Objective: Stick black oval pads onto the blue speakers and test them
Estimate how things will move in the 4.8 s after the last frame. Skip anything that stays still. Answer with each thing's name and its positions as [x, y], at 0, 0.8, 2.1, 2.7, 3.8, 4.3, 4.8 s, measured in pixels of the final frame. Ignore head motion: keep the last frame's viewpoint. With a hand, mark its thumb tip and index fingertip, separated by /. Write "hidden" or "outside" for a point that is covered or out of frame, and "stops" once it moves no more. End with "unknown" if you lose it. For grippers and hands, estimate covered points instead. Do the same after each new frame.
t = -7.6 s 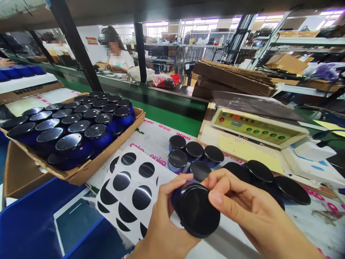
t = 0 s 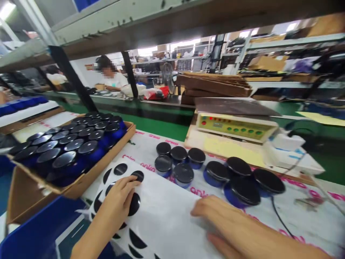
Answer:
black oval pad: [134, 204] [127, 206] [183, 175] stops
black oval pad: [137, 176] [137, 176] [137, 176] [137, 176] [136, 177] [116, 162] [195, 153]
white pad backing sheet: [159, 212] [146, 193] [140, 181] [140, 181] [146, 204] [142, 201] [149, 201]
left hand: [133, 187]/[140, 183] [120, 197]/[128, 176] [183, 180]/[178, 166] [183, 180]/[179, 166] [136, 183]/[138, 176] [108, 164]/[111, 167] [186, 164]/[190, 151]
right hand: [217, 235]/[200, 220] [129, 204]/[125, 201] [188, 168]/[192, 176] [189, 167]/[193, 175] [159, 223]/[153, 212] [161, 231]/[151, 214] [200, 145]/[206, 152]

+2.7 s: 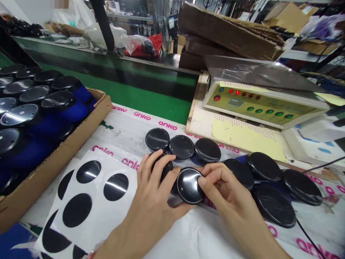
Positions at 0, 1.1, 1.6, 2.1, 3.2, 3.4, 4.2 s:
black oval pad: [116, 187] [114, 188] [59, 183] [239, 173] [181, 145] stops
white pad backing sheet: [116, 209] [132, 222] [127, 214] [138, 206] stops
left hand: [190, 191]/[184, 172] [114, 197]/[117, 186] [30, 197]/[47, 193] [207, 185]/[221, 166] [179, 159]/[181, 120] [179, 159]/[182, 120] [180, 159]/[186, 131]
right hand: [202, 176]/[207, 189] outside/[143, 254] outside/[139, 257] [258, 163]/[250, 164] [186, 132]/[191, 140] [188, 133]/[192, 140] [190, 138]/[190, 146]

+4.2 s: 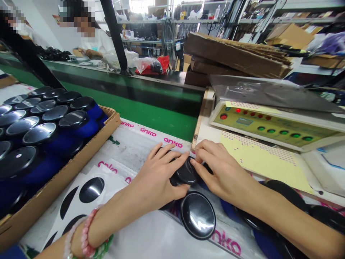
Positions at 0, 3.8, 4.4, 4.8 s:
black oval pad: hidden outside outside [168, 197]
white pad backing sheet: hidden outside outside [158, 254]
left hand: [185, 183]/[191, 153] outside [122, 231]/[130, 198] [164, 209]/[161, 174]
right hand: [196, 161]/[196, 170] outside outside [178, 181]/[185, 195]

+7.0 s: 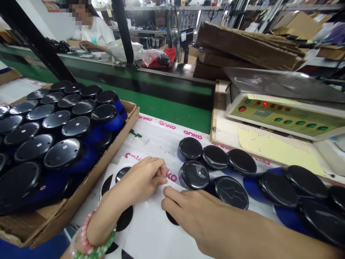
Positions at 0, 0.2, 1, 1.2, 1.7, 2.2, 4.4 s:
black oval pad: [172, 216] [178, 197] [192, 145] [190, 146] [189, 147] [189, 147] hidden
white pad backing sheet: [156, 234] [154, 226] [165, 191] stops
left hand: [162, 177]/[162, 180] [162, 177]/[163, 180] [186, 160]/[191, 140] [186, 159]/[192, 139] [184, 157]/[192, 140] [183, 158]/[191, 141] [215, 187]/[233, 164]
right hand: [198, 223]/[173, 220] [180, 216]/[171, 216] [196, 133]/[200, 142] [194, 135]/[199, 144] stops

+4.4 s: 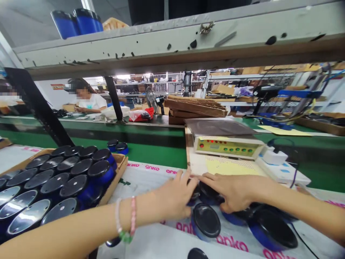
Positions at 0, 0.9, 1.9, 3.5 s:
left hand: [194, 218]/[201, 192] [167, 184]/[173, 168] [168, 164]/[175, 149] [159, 152]/[160, 146]

